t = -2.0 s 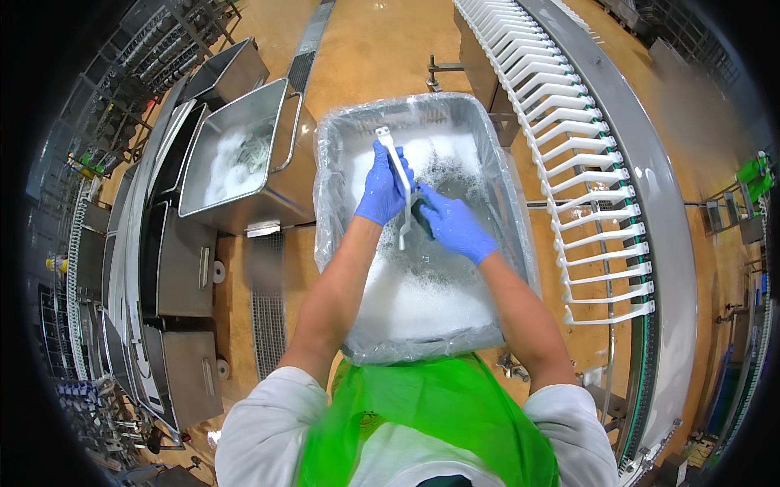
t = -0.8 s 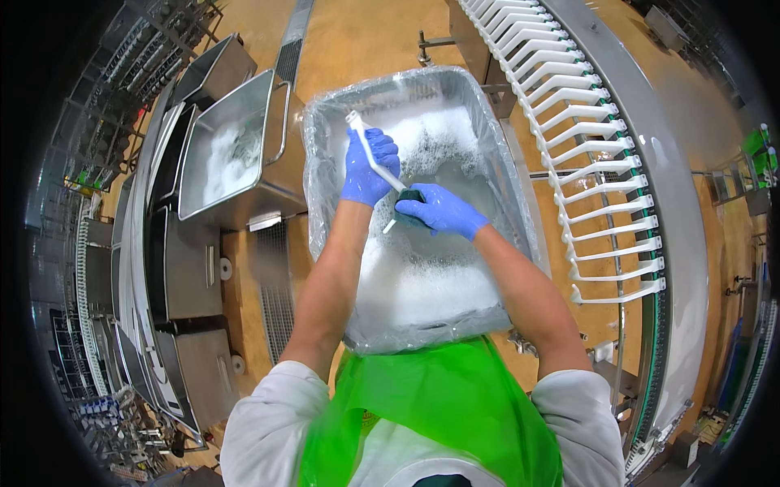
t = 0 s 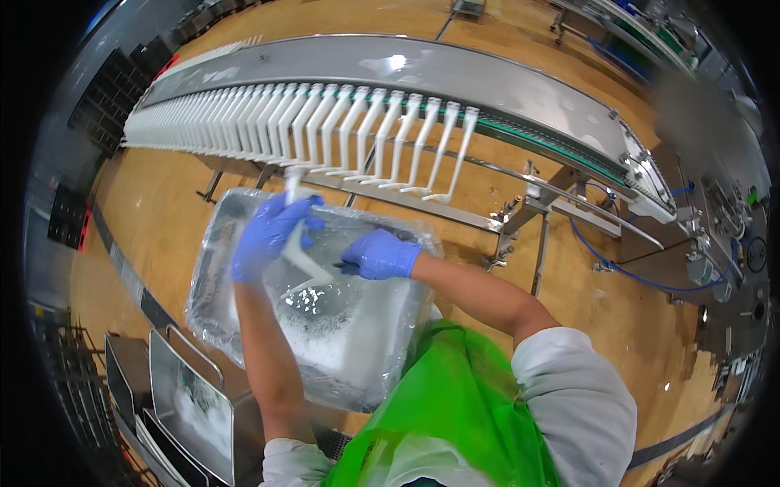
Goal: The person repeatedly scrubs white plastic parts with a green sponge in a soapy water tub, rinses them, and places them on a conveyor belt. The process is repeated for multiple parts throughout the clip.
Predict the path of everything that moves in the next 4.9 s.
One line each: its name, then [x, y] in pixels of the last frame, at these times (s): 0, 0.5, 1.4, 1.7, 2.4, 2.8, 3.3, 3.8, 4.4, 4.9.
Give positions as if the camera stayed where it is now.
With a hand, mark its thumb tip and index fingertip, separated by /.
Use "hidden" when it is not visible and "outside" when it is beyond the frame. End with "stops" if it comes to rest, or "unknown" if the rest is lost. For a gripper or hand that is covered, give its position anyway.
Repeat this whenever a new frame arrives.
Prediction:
white plastic hook part: [296, 252] [460, 187] [461, 184] [471, 188] [478, 174] stops
white plastic hook part: hidden hidden hidden hidden hidden hidden hidden hidden [313, 260] [293, 259]
green scouring sponge: [350, 265] hidden hidden hidden [399, 221] [464, 126] [474, 129] [476, 130] [388, 106] [334, 90]
left hand: [306, 202]/[313, 197] [482, 136]/[481, 113] [469, 138]/[466, 117] [480, 138]/[476, 118] [363, 197]/[359, 194] [324, 308]/[320, 298] [345, 283]/[337, 275] [355, 284]/[352, 281] [327, 278]/[322, 282] [299, 265]/[302, 276]
right hand: [345, 270]/[357, 266] [323, 291]/[309, 282] [313, 305]/[298, 292] [309, 299]/[296, 289] [413, 229]/[401, 222] [465, 126]/[465, 122] [472, 132]/[471, 127] [475, 133]/[474, 129] [390, 110]/[389, 105] [337, 87]/[337, 85]

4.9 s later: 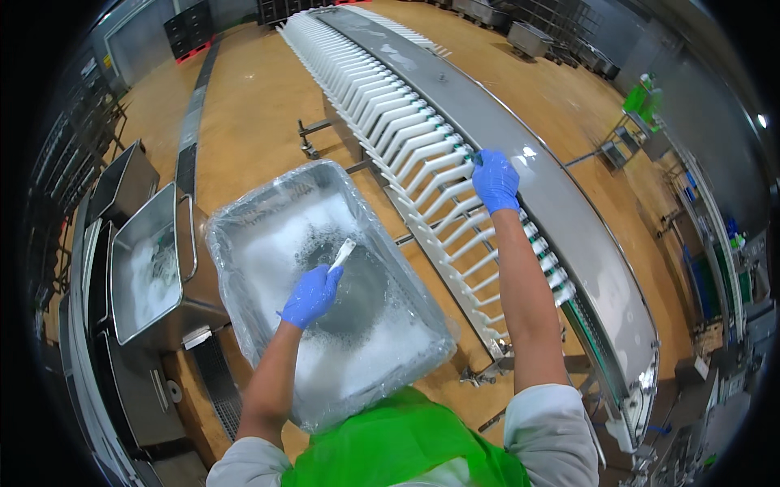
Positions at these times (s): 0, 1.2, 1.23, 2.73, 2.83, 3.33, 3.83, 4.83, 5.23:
white plastic hook part: [338, 261] [312, 257] [310, 259] [347, 266] [293, 252] [291, 256] [305, 267] [292, 274] [285, 270]
green scouring sponge: [478, 159] [360, 208] [364, 176] [301, 250] [310, 250] [322, 308] [331, 273] [324, 281] [321, 268]
left hand: [339, 270]/[332, 278] [305, 272]/[305, 272] [304, 272]/[304, 272] [301, 232]/[317, 221] [283, 241]/[298, 226] [237, 237]/[260, 231] [267, 223]/[295, 232] [257, 227]/[278, 237] [240, 229]/[253, 248]
right hand: [482, 160]/[483, 157] [359, 213]/[357, 208] [366, 185]/[364, 179] [300, 264]/[312, 236] [295, 272]/[303, 242] [304, 304]/[313, 311] [316, 272]/[327, 277] [316, 281]/[320, 282] [317, 269]/[315, 277]

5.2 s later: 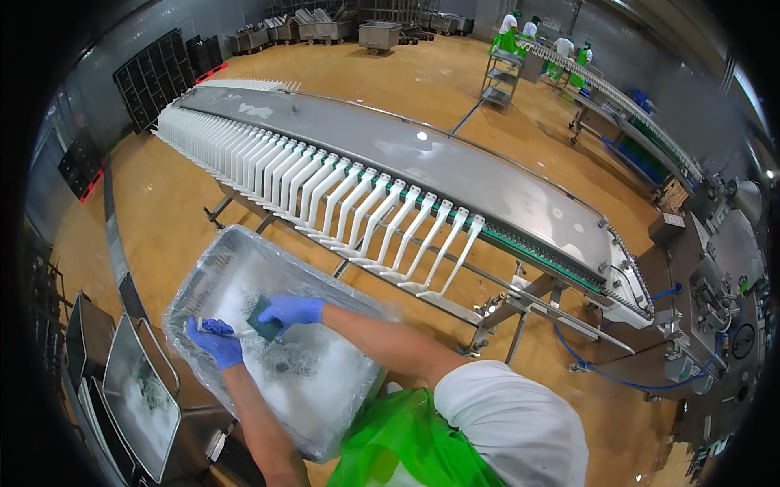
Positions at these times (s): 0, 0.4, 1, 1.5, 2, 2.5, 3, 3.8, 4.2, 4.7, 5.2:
white plastic hook part: [239, 336] [244, 348] [244, 342] [241, 343] [242, 341] [265, 369] [268, 341] [235, 324] [250, 330] [249, 356] [256, 346]
green scouring sponge: [264, 319] [263, 339] [264, 344] [256, 356] [255, 347] [248, 343] [268, 310] [247, 329] [266, 316] [278, 360] [245, 324]
left hand: [188, 317]/[204, 329] [185, 325]/[202, 338] [202, 312]/[214, 330] [201, 313]/[211, 329] [201, 311]/[212, 328] [209, 304]/[221, 324] [243, 309]/[253, 315] [207, 317]/[223, 299] [189, 323]/[211, 321] [191, 320]/[209, 334] [209, 313]/[221, 324]
right hand: [261, 321]/[264, 330] [263, 346]/[272, 350] [265, 353]/[267, 356] [256, 366]/[249, 357] [256, 357]/[259, 357] [251, 350]/[253, 345] [273, 312]/[270, 297] [245, 341]/[245, 308] [263, 333]/[267, 314] [281, 383]/[281, 370] [251, 342]/[249, 337]

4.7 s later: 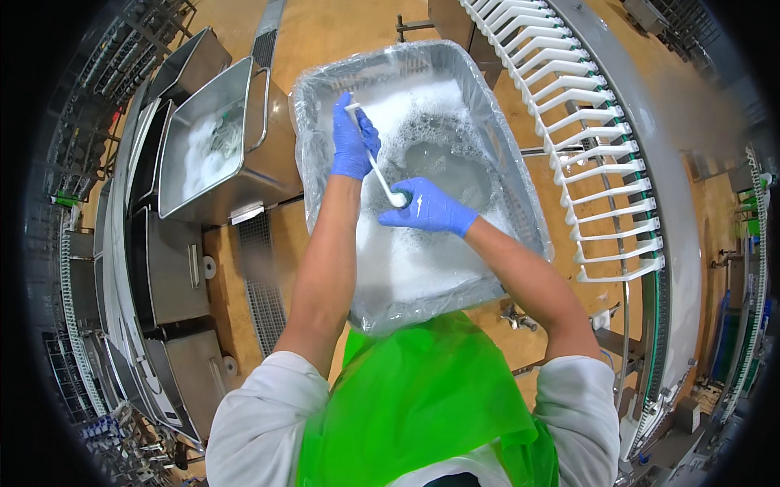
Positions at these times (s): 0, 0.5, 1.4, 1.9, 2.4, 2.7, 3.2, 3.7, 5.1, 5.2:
white plastic hook part: [377, 170] [389, 166] [383, 169] [381, 159] [387, 169] [407, 144] [392, 116] [405, 146] [392, 158] [389, 155]
green scouring sponge: [403, 197] [407, 140] [422, 178] [405, 132] [421, 147] [422, 148] [425, 148] [427, 148] [413, 172] [429, 165]
left hand: [342, 93]/[351, 120] [367, 100]/[370, 119] [381, 104]/[396, 120] [398, 118]/[409, 127] [402, 127]/[397, 135] [421, 139]/[433, 150] [380, 94]/[397, 88] [365, 97]/[376, 84] [372, 78]/[385, 108] [367, 77]/[380, 107]
right hand: [388, 221]/[395, 208] [399, 162]/[398, 154] [403, 166]/[398, 160] [396, 147]/[394, 141] [421, 161]/[420, 155] [432, 157]/[433, 145] [383, 148]/[408, 113] [418, 159]/[426, 145] [399, 176]/[403, 174] [410, 173]/[414, 172]

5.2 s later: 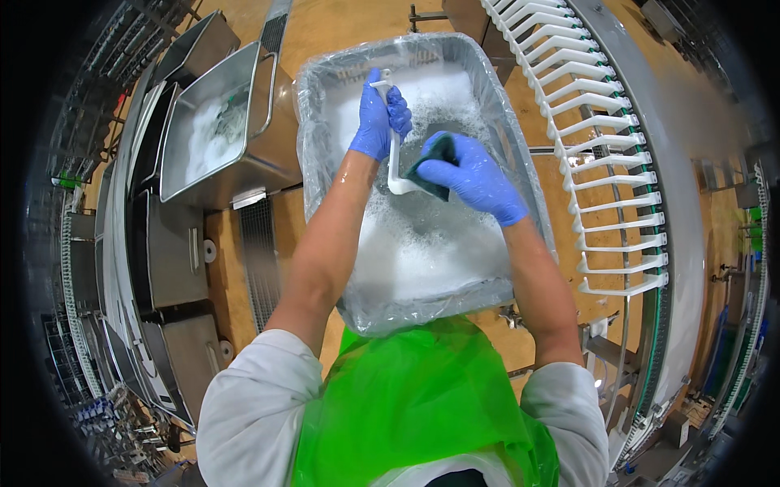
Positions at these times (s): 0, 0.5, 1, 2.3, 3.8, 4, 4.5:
white plastic hook part: [394, 151] [391, 150] [394, 142] [407, 174] [399, 190] stops
green scouring sponge: [434, 166] [405, 179] [402, 177] [436, 129] [457, 134] [452, 137] [452, 150]
left hand: [375, 68]/[387, 100] [367, 67]/[384, 97] [368, 67]/[384, 95] [407, 78]/[468, 96] [437, 103]/[444, 151] [440, 103]/[445, 150] [432, 134]/[419, 160]
right hand: [414, 173]/[418, 171] [391, 183]/[400, 171] [387, 171]/[398, 178] [415, 131]/[446, 109] [447, 132]/[445, 128] [448, 135]/[448, 129] [453, 156]/[456, 147]

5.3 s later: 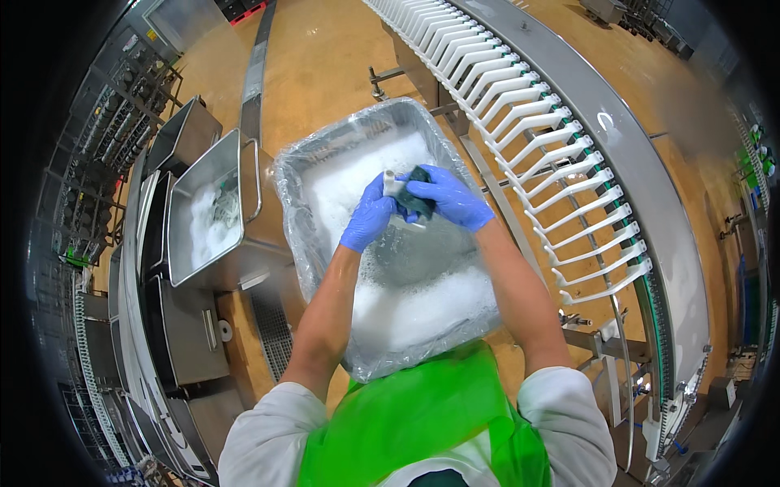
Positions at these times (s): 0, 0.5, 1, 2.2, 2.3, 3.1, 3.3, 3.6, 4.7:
white plastic hook part: [396, 198] [397, 193] [385, 242] [360, 225] [359, 232] [366, 207] [369, 202] [378, 210] [406, 192]
green scouring sponge: [416, 192] [412, 204] [403, 201] [400, 171] [392, 181] [403, 184] [398, 187] [394, 196] [413, 191]
left hand: [395, 205]/[407, 184] [403, 192]/[403, 192] [386, 192]/[397, 199] [373, 185]/[381, 199] [373, 186]/[381, 201] [366, 202]/[374, 208] [363, 194]/[375, 208] [372, 195]/[379, 207] [407, 198]/[401, 187]
right hand: [408, 186]/[402, 188] [399, 191]/[407, 198] [398, 193]/[397, 195] [401, 181]/[390, 165] [396, 184]/[383, 169] [400, 185]/[384, 176] [391, 191]/[378, 182] [390, 197]/[379, 184] [405, 181]/[400, 183]

